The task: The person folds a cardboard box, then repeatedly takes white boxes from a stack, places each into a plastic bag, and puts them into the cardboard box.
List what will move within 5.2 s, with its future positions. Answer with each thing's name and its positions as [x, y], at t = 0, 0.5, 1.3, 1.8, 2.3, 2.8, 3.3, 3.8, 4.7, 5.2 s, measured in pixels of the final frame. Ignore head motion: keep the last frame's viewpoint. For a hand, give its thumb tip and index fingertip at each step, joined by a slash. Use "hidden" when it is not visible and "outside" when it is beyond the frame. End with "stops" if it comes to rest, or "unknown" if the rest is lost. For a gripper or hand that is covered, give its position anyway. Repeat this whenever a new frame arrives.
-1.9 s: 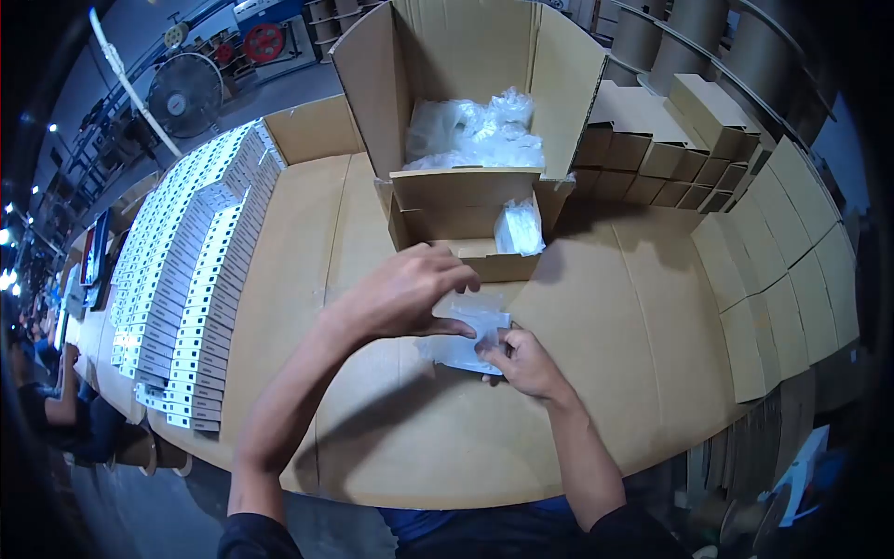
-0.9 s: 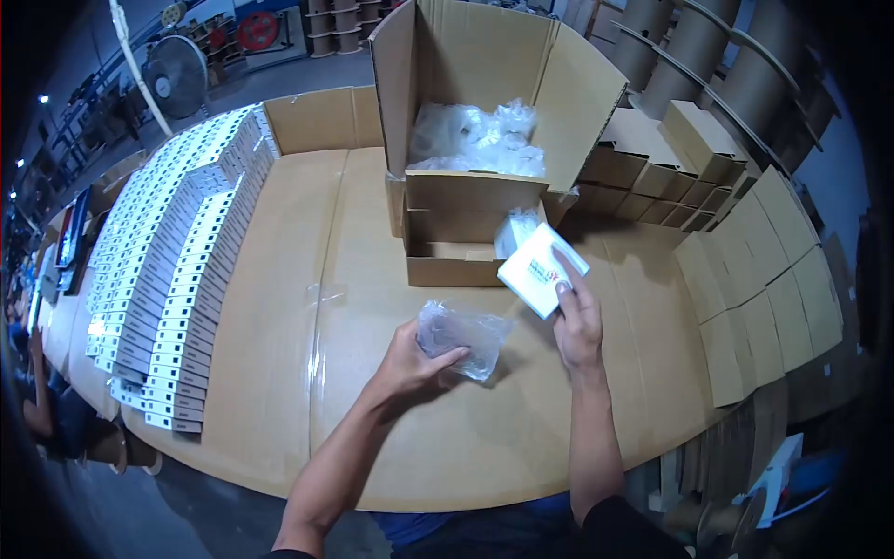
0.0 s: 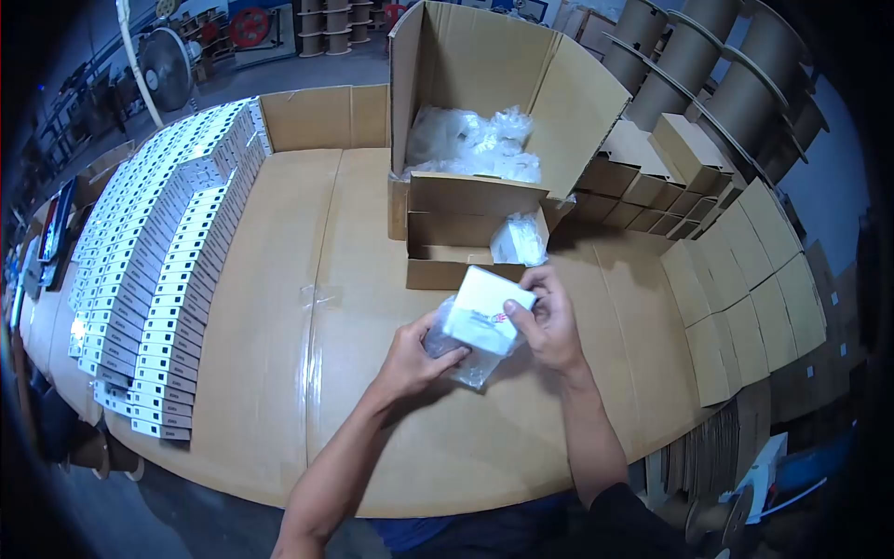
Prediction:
white square box with logo: [489, 312] [458, 312] [474, 330] [477, 341] [466, 355] [473, 374] [477, 377] [473, 388] [519, 230] [516, 237]
clear plastic bag: [469, 345] [460, 351] [469, 347] [472, 338] [460, 349] [469, 367] [473, 369] [464, 387] [517, 231] [515, 238]
left hand: [470, 352]/[462, 319] [440, 312]/[449, 300] [440, 323]/[444, 312] [427, 316]/[432, 311] [451, 360]/[443, 329] [455, 358]/[449, 359] [455, 360]/[442, 370] [420, 349]/[412, 366] [187, 168]/[190, 151] [194, 168]/[196, 150]
right hand: [507, 304]/[520, 288] [499, 328]/[500, 315] [511, 326]/[512, 322] [518, 338]/[519, 332] [482, 364]/[481, 338] [494, 364]/[489, 355] [535, 366]/[545, 365] [501, 400]/[499, 386] [526, 250]/[534, 232] [515, 254]/[523, 244]

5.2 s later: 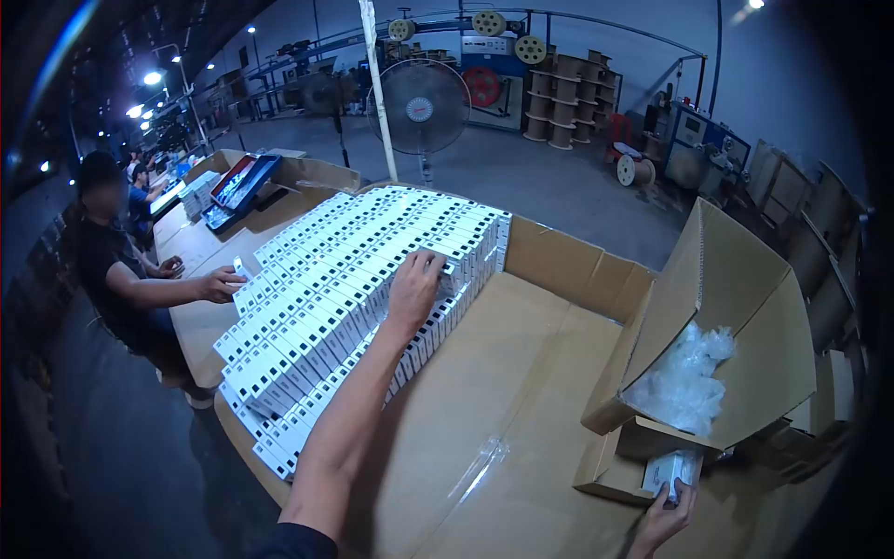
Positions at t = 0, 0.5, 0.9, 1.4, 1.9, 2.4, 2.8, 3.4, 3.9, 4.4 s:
white square box with logo: [441, 275] [436, 338] [528, 529] [592, 531] [588, 535] [600, 539] [620, 527] [623, 520] [595, 533] [600, 532]
clear plastic bag: hidden hidden hidden hidden [654, 337] [714, 346] [608, 502] [593, 531] [595, 523] [589, 520]
left hand: [435, 275]/[443, 259] [425, 367]/[422, 356] [504, 551]/[505, 547] [697, 430]/[697, 419] [656, 320]/[646, 319] [718, 343]/[705, 331] [614, 507]/[612, 489] [583, 544]/[585, 534] [580, 524]/[579, 517] [588, 533]/[587, 521]
right hand: [667, 488]/[677, 483] [660, 484]/[668, 477] [549, 547]/[566, 523] [601, 536]/[617, 516] [595, 541]/[608, 520] [606, 542]/[613, 525] [627, 545]/[616, 528] [617, 531]/[616, 528] [610, 536]/[598, 538] [595, 538]/[596, 538]

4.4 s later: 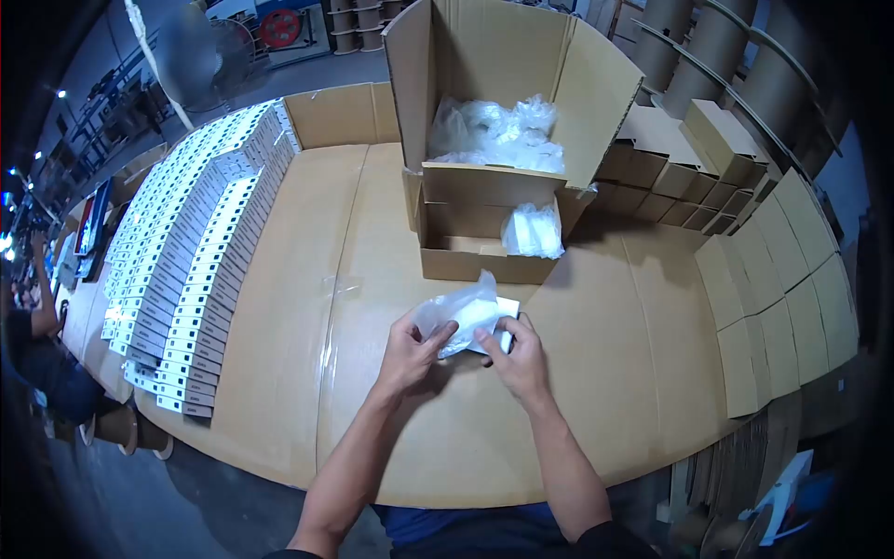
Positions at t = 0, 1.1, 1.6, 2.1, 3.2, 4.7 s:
white square box with logo: [486, 326] [486, 319] [490, 326] [488, 333] [511, 261] [482, 294]
clear plastic bag: [462, 316] [468, 344] [473, 346] [457, 332] [486, 328] [472, 344]
left hand: [456, 323]/[453, 314] [459, 325]/[446, 316] [489, 328]/[483, 302] [445, 260]/[438, 305] [464, 337]/[466, 314] [455, 308]/[468, 306]
right hand: [480, 331]/[488, 335] [492, 334]/[492, 334] [488, 337]/[491, 334] [487, 350]/[496, 347] [529, 277]/[560, 259] [501, 279]/[508, 270]

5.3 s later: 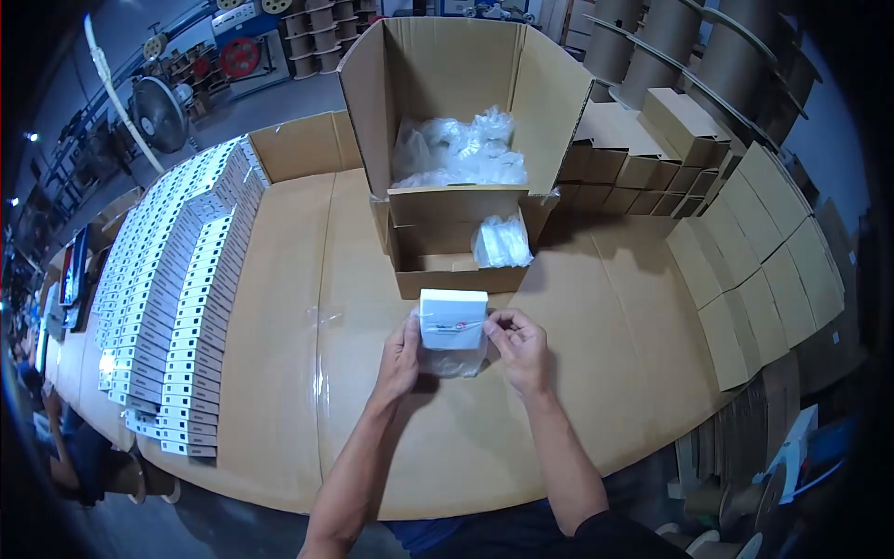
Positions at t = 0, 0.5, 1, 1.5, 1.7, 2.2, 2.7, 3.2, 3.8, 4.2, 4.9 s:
white square box with logo: [453, 320] [454, 352] [461, 377] [465, 383] [460, 382] [457, 353] [480, 229] [478, 245] stops
clear plastic bag: [453, 347] [451, 349] [456, 376] [460, 383] [455, 384] [453, 353] [478, 227] [477, 246] stops
white square box with logo: hidden hidden hidden hidden hidden hidden [201, 197] [197, 201] [253, 260] [456, 343] [468, 335]
left hand: [414, 319]/[432, 306] [406, 339]/[413, 307] [443, 378]/[442, 373] [441, 366]/[432, 380] [429, 356]/[424, 370] [421, 370]/[417, 324] [202, 204]/[201, 184] [195, 206]/[194, 188] [252, 295]/[238, 274] [402, 246]/[389, 232] [463, 85]/[462, 88]
right hand: [484, 326]/[487, 322] [480, 346]/[489, 314] [483, 377]/[477, 370] [486, 400]/[484, 392] [491, 391]/[486, 382] [492, 366]/[488, 352] [484, 251]/[490, 239] [483, 259]/[489, 256] [381, 349]/[400, 294] [457, 343]/[463, 319] [473, 336]/[475, 311]

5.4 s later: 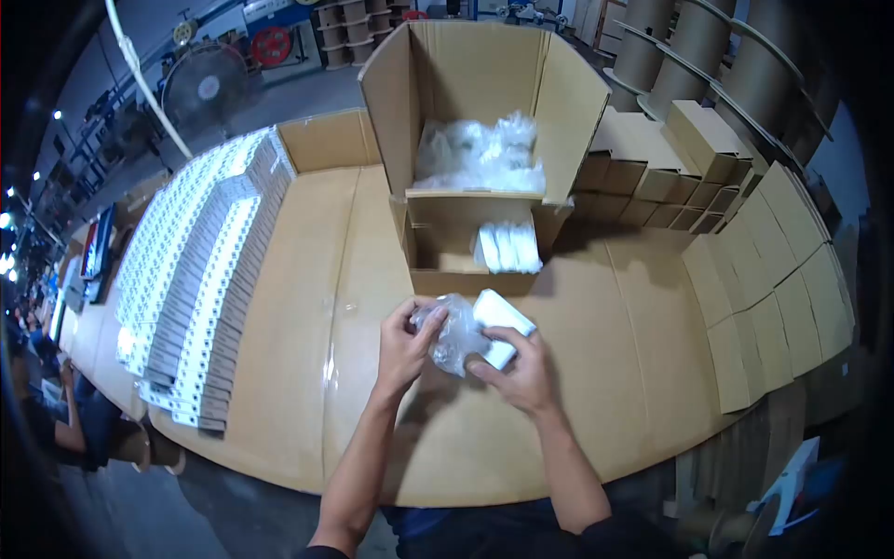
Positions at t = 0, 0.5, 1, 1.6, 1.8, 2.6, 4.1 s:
white square box with logo: [500, 328] [488, 333] [512, 318] [488, 341] [503, 327] [503, 333] [534, 305]
clear plastic bag: [451, 333] [447, 351] [476, 332] [471, 338] [472, 340] [479, 351] [455, 347]
left hand: [445, 310]/[444, 311] [434, 327]/[439, 330] [449, 335]/[453, 332] [433, 328]/[441, 328] [455, 354]/[449, 329] [476, 334]/[469, 327] [462, 353]/[455, 326]
right hand: [474, 360]/[488, 336] [478, 348]/[479, 340] [500, 331]/[502, 333] [481, 349]/[484, 346] [488, 343]/[494, 334] [485, 347]/[499, 336] [540, 321]/[550, 290]

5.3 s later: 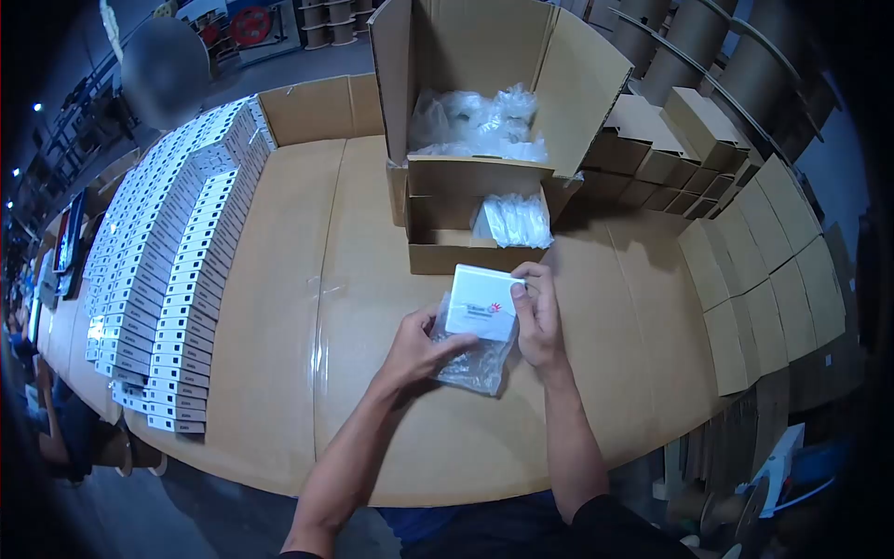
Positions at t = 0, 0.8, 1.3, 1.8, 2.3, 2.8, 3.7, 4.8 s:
white square box with logo: [483, 303] [469, 332] [467, 322] [468, 354] [463, 358] [497, 207] [491, 219] [490, 216]
clear plastic bag: [472, 351] [469, 334] [467, 319] [464, 354] [458, 359] [500, 206] [489, 219] [489, 216]
white square box with logo: hidden hidden hidden hidden hidden hidden [201, 159] [430, 308]
left hand: [475, 335]/[470, 312] [427, 300]/[435, 266] [419, 300]/[431, 271] [449, 349]/[441, 352] [436, 335]/[419, 329] [376, 294]/[369, 260] [194, 157]/[195, 143] [403, 338]/[395, 308]
right hand: [511, 287]/[512, 277] [509, 331]/[511, 322] [494, 325]/[503, 293] [490, 356]/[490, 348] [487, 365]/[483, 355] [518, 254]/[532, 244] [488, 237]/[492, 225] [435, 320]/[446, 284]

